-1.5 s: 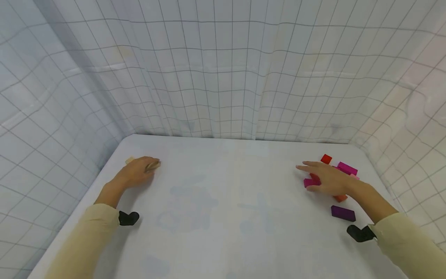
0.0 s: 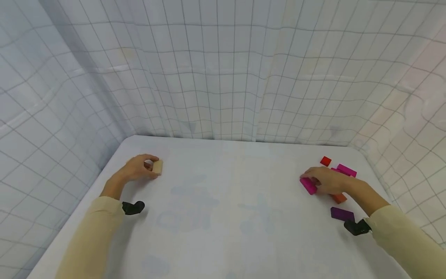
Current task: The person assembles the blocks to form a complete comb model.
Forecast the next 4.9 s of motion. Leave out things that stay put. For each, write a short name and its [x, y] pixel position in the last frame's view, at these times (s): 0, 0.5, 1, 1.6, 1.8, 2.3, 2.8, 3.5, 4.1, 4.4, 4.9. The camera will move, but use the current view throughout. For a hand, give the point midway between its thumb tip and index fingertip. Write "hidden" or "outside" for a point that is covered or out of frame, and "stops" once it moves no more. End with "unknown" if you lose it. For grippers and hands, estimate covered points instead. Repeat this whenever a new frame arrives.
magenta rectangular block: [308, 185] [292, 168] [276, 158] [255, 156] [252, 154] [248, 155] stops
plain wooden block: [157, 167] [172, 163] [200, 163] [233, 172] [242, 173] [247, 172] [249, 168] stops
left hand: [152, 168] [166, 164] [194, 163] [227, 172] [235, 174] [238, 174] [240, 169] [239, 168] [217, 165] [190, 159] [156, 155]
right hand: [299, 186] [284, 170] [268, 158] [248, 155] [244, 154] [244, 153] [244, 152] [244, 151] [241, 158] stops

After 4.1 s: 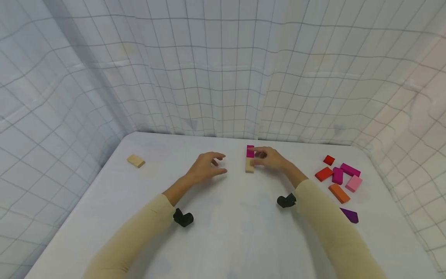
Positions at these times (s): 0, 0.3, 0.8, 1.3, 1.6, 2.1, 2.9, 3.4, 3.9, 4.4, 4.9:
plain wooden block: [136, 160] [136, 160] [136, 160] [136, 160] [136, 160] [136, 160] [168, 153] [191, 156] [202, 160] [226, 168] [246, 176]
left hand: [219, 164] [191, 157] [157, 153] [133, 155] [128, 157] [128, 162] [160, 154] [183, 157] [194, 161] [217, 169] [238, 176]

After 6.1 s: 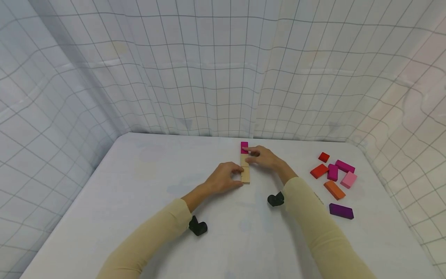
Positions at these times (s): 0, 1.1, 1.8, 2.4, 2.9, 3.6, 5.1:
small red square block: [324, 157] [324, 157] [324, 157] [324, 157] [324, 157] [325, 154] [259, 183]
left hand: [236, 177] [240, 162] stops
right hand: [237, 154] [267, 144] [300, 141] [321, 148] [320, 157] [319, 155] [254, 184]

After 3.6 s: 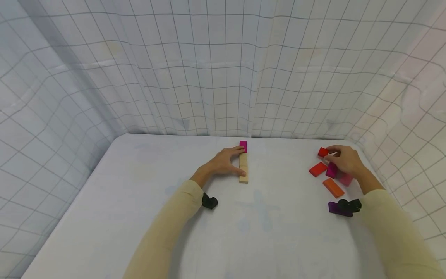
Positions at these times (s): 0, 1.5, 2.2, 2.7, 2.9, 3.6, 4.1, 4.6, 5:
small red square block: [323, 153] [257, 182] [247, 188] [243, 186] stops
right hand: [318, 154] [253, 184] [243, 190] [240, 189] [239, 188] [243, 187] [263, 187] [285, 187] [306, 192]

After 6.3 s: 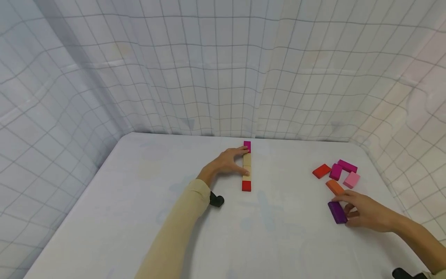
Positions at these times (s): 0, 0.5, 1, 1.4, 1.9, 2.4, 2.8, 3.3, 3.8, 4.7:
dark purple rectangular block: [337, 212] [320, 201] [292, 198] [273, 198] [250, 202] [247, 202] stops
right hand: [329, 212] [313, 202] [285, 199] [267, 199] [246, 203] [242, 204] [241, 202] [241, 202] [256, 201] [292, 197]

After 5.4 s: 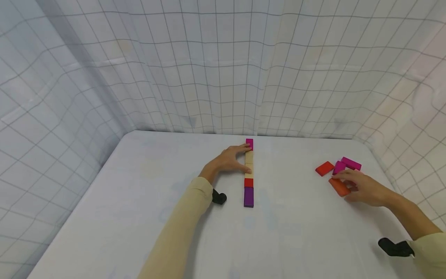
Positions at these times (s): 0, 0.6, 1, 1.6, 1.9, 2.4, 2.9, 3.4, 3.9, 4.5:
orange rectangular block: [339, 187] [333, 186] [327, 185] [305, 188] [297, 191] [276, 199] [256, 219] [252, 219] [248, 218] [248, 217]
right hand: [330, 188] [326, 188] [320, 186] [298, 189] [289, 192] [268, 201] [250, 220] [245, 223] [241, 222] [241, 220]

